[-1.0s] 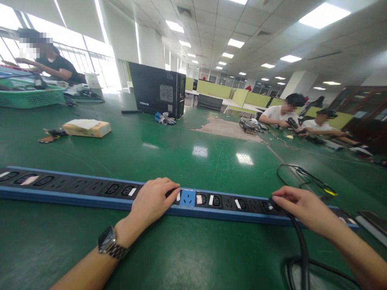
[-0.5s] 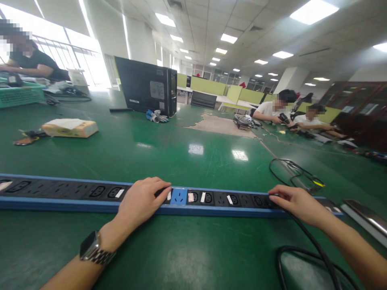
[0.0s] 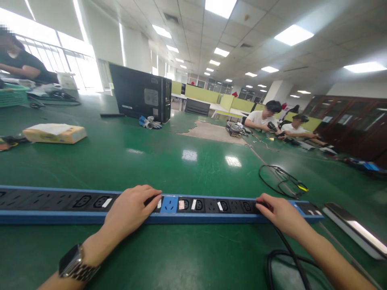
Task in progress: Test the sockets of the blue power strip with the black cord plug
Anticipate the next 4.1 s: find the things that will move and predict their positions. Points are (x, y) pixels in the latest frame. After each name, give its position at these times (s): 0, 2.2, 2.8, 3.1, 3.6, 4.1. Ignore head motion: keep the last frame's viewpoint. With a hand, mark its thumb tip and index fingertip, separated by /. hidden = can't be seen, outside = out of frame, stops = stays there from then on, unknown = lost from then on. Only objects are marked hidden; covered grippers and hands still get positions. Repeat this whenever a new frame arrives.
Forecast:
black plug with cord: (261, 205) hidden (291, 203) stops

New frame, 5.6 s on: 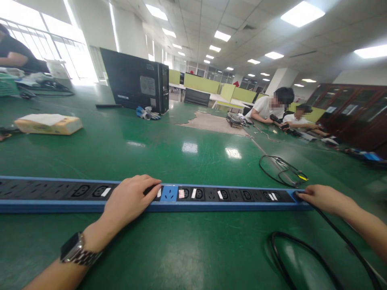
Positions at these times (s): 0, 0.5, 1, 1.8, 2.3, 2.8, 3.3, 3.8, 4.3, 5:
black plug with cord: (300, 194) (293, 194) (292, 195) (294, 196) (291, 195) (298, 179) (262, 193) (261, 196) (262, 195) (214, 193)
right hand: (298, 194)/(306, 201) (291, 190)/(302, 198) (292, 191)/(300, 199) (290, 193)/(298, 201) (288, 193)/(296, 200) (293, 177)/(300, 189) (262, 187)/(271, 198) (260, 193)/(265, 201) (260, 191)/(271, 202) (212, 187)/(224, 198)

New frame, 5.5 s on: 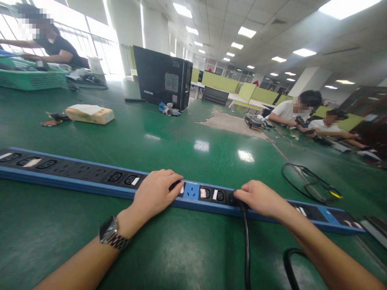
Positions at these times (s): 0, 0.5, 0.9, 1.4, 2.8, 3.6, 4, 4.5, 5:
black plug with cord: (237, 197) (234, 198) (236, 200) (257, 181) (192, 191) (153, 165) (140, 181) stops
left hand: (184, 183)/(183, 181) (195, 194)/(195, 194) (246, 207)/(250, 221) (256, 187)/(264, 208) (197, 191)/(197, 210) (152, 169)/(152, 188) (144, 181)/(134, 202) (145, 180)/(135, 202) (147, 179)/(138, 201)
right hand: (237, 192)/(248, 202) (231, 193)/(247, 208) (240, 188)/(242, 191) unknown

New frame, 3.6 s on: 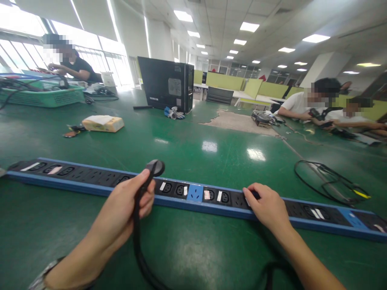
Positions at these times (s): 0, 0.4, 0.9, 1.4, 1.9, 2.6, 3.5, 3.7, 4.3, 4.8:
black plug with cord: (155, 168) (145, 183) (149, 184) (147, 185) (148, 184) (193, 191) (194, 193) (194, 193) (195, 191) (239, 194)
left hand: (154, 172)/(155, 191) (148, 183)/(140, 204) (150, 183)/(141, 204) (152, 182)/(144, 202) (148, 182)/(145, 201) (195, 190)/(195, 210) (201, 191)/(200, 212) (198, 191)/(197, 218) (188, 182)/(188, 184) (188, 181)/(188, 184)
right hand: (245, 189)/(248, 195) (246, 189)/(247, 194) (245, 189)/(247, 195) (245, 189)/(246, 195) (245, 188)/(246, 195) (245, 190)/(246, 195) (245, 190)/(245, 195) (245, 190)/(246, 194) (189, 190)/(202, 199) (234, 185)/(249, 202)

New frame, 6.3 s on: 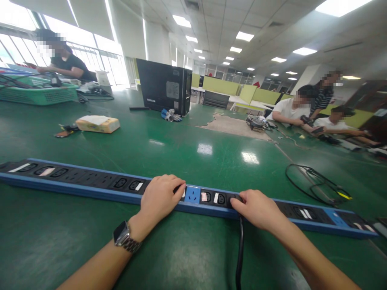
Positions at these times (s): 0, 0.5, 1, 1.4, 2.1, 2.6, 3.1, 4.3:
black plug with cord: (237, 201) (238, 201) (273, 181) (302, 213) (291, 207) (286, 207) (286, 206) (329, 213)
right hand: (233, 198)/(243, 212) (232, 197)/(246, 208) (265, 181)/(289, 194) (296, 216)/(313, 224) (286, 202)/(300, 212) (283, 203)/(292, 213) (282, 203)/(289, 212) (330, 207)/(339, 219)

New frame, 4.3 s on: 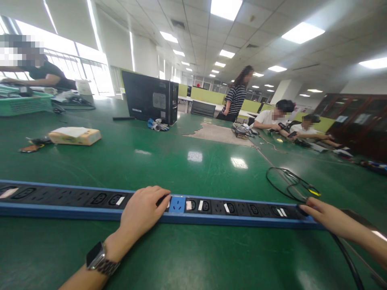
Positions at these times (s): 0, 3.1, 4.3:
black plug with cord: (302, 210) (301, 211) (313, 211)
right hand: (302, 204)/(310, 215) (296, 208)/(303, 215) (312, 208)/(321, 216)

